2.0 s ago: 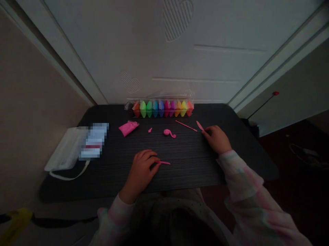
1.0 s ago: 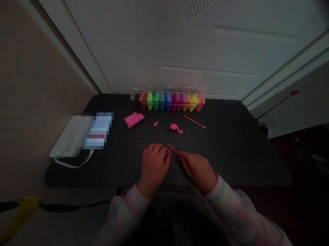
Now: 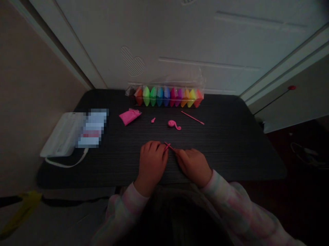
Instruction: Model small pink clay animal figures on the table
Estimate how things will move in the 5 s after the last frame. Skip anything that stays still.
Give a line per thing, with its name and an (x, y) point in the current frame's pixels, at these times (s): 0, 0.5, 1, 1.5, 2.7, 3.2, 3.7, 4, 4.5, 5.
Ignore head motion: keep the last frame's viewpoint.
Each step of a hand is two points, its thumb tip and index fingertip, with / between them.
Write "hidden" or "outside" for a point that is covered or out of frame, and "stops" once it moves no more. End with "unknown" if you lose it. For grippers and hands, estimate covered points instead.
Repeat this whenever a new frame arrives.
pink plastic clay knife: (173, 150) (175, 151) (178, 151) (182, 147) (192, 151) (192, 148) (192, 146) (191, 146) (168, 161) (166, 162)
left hand: (167, 151)/(166, 149) (167, 151)/(167, 151) (168, 151)/(167, 150) (168, 150)/(168, 149) (170, 147)/(166, 146) (155, 122)/(153, 124) (155, 122)/(154, 123) (154, 120)/(151, 124) (153, 126)/(154, 126) (153, 126)/(154, 127)
right hand: (178, 156)/(175, 153) (179, 157)/(176, 155) (181, 156)/(177, 154) (183, 153)/(181, 149) (192, 153)/(190, 158) (191, 150)/(189, 155) (192, 148)/(190, 153) (192, 148)/(189, 150) (171, 165)/(168, 164) (170, 166)/(168, 168)

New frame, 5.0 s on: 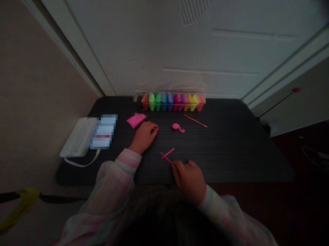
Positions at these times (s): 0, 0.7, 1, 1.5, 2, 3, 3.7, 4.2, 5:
pink plastic clay knife: (171, 162) (169, 163) (171, 166) (171, 164) (171, 164) (204, 142) (205, 139) stops
rolled pink clay strip: (168, 153) (168, 153) (168, 153) (167, 153) (167, 153) (167, 153) (164, 149) (194, 116) (257, 75)
pink clay animal figure with curled limb: (176, 126) (176, 126) (176, 126) (176, 126) (176, 126) (176, 126) (176, 126) (173, 123) (186, 47)
left hand: (158, 129)/(159, 129) (158, 129)/(159, 128) (156, 127)/(157, 125) (158, 157)/(156, 157) (158, 160)/(158, 162) (155, 129)/(156, 131) (155, 124)/(157, 121) (173, 127)/(175, 122) (198, 56)/(192, 20)
right hand: (174, 166)/(173, 169) (175, 169)/(174, 174) (175, 170)/(175, 176) (174, 169)/(174, 173) (172, 168)/(172, 172) (206, 146)/(204, 139) (163, 153)/(162, 152) (197, 108)/(193, 111) (267, 66)/(268, 62)

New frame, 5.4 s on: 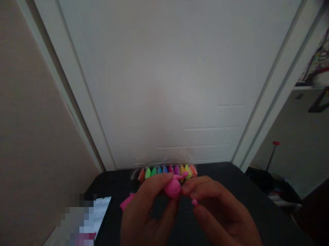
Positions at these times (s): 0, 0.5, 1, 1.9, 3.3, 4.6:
rolled pink clay strip: (195, 202) (201, 199) (195, 213) (189, 213) (190, 211) (189, 209)
pink clay animal figure with curled limb: (172, 188) (176, 186) (180, 189) (173, 189) (175, 190) (177, 191)
left hand: (175, 198)/(174, 179) (176, 195)/(172, 176) (177, 200)/(176, 185) (173, 204)/(168, 185) (169, 198)/(166, 189) (182, 215)/(171, 187)
right hand: (191, 208)/(192, 203) (196, 204)/(199, 199) (186, 219)/(188, 210) (183, 219)/(182, 210) (185, 213)/(185, 211) (185, 211)/(186, 211)

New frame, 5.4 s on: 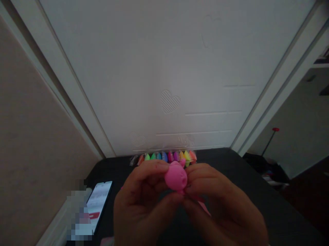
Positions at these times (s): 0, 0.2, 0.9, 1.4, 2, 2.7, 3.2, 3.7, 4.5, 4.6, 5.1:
rolled pink clay strip: (189, 195) (188, 194) (195, 192) (193, 193) (191, 188) (178, 180) (173, 179) (168, 178) (177, 184) (179, 183) (176, 183)
pink clay animal figure with curled limb: (176, 177) (173, 176) (176, 176) (175, 176) (174, 172) (154, 173) (146, 173) (146, 161) (165, 170) (169, 171) (163, 170)
left hand: (182, 195)/(169, 172) (178, 190)/(166, 171) (180, 192)/(173, 171) (177, 190)/(170, 171) (173, 186)/(167, 170) (159, 181)/(145, 175) (158, 177)/(135, 174) (153, 171)/(137, 156) (165, 184)/(156, 168) (168, 185)/(160, 170) (164, 184)/(152, 170)
right hand: (183, 200)/(184, 195) (185, 200)/(184, 191) (189, 194)/(186, 190) (189, 193)/(182, 190) (186, 190)/(181, 187) (182, 193)/(182, 172) (180, 195)/(181, 194) (177, 216)/(180, 193) (179, 196)/(173, 181) (177, 191)/(170, 184) (176, 192)/(171, 189)

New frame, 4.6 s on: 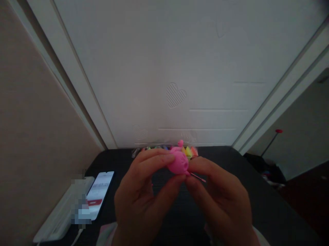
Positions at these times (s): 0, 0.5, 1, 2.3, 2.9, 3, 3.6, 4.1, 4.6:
rolled pink clay strip: (188, 174) (185, 175) (182, 172) (170, 169) (170, 171) (170, 169) (171, 169) stops
pink clay animal figure with curled limb: (178, 162) (172, 161) (166, 159) (151, 153) (149, 149) (150, 147) (156, 148) (159, 147) (163, 148)
left hand: (175, 176)/(171, 160) (171, 175)/(163, 160) (166, 173)/(156, 159) (156, 163)/(137, 151) (153, 160)/(139, 145) (153, 157)/(141, 143) (161, 157)/(150, 142) (165, 156)/(158, 142) (165, 156)/(162, 142)
right hand: (184, 182)/(178, 176) (184, 183)/(178, 180) (181, 181)/(178, 181) (174, 185)/(174, 187) (192, 187)/(185, 183) (185, 188)/(177, 189) (178, 190)/(172, 194) (175, 181)/(174, 188) (174, 186)/(173, 187)

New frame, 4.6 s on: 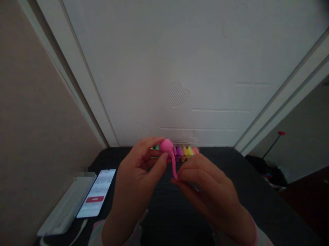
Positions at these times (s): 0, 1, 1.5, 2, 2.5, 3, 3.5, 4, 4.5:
rolled pink clay strip: (174, 165) (168, 166) (151, 171) (174, 182) (180, 168) (181, 169) (168, 156) (177, 161) (179, 159)
pink clay animal figure with curled limb: (167, 146) (164, 145) (161, 155) (188, 169) (195, 169) stops
left hand: (168, 155)/(166, 141) (162, 154)/(160, 139) (157, 158)/(156, 136) (174, 162)/(177, 150) (181, 174)/(191, 164) (183, 173)/(192, 168) (166, 158)/(170, 155) (179, 166)/(184, 158) (179, 164)/(182, 159)
right hand: (176, 184)/(176, 185) (181, 188)/(180, 168) (193, 177)/(192, 155) (181, 182)/(182, 159) (189, 182)/(189, 162) (189, 183)/(190, 163) (191, 187)/(190, 166) (190, 185)/(193, 163) (190, 182)/(195, 164)

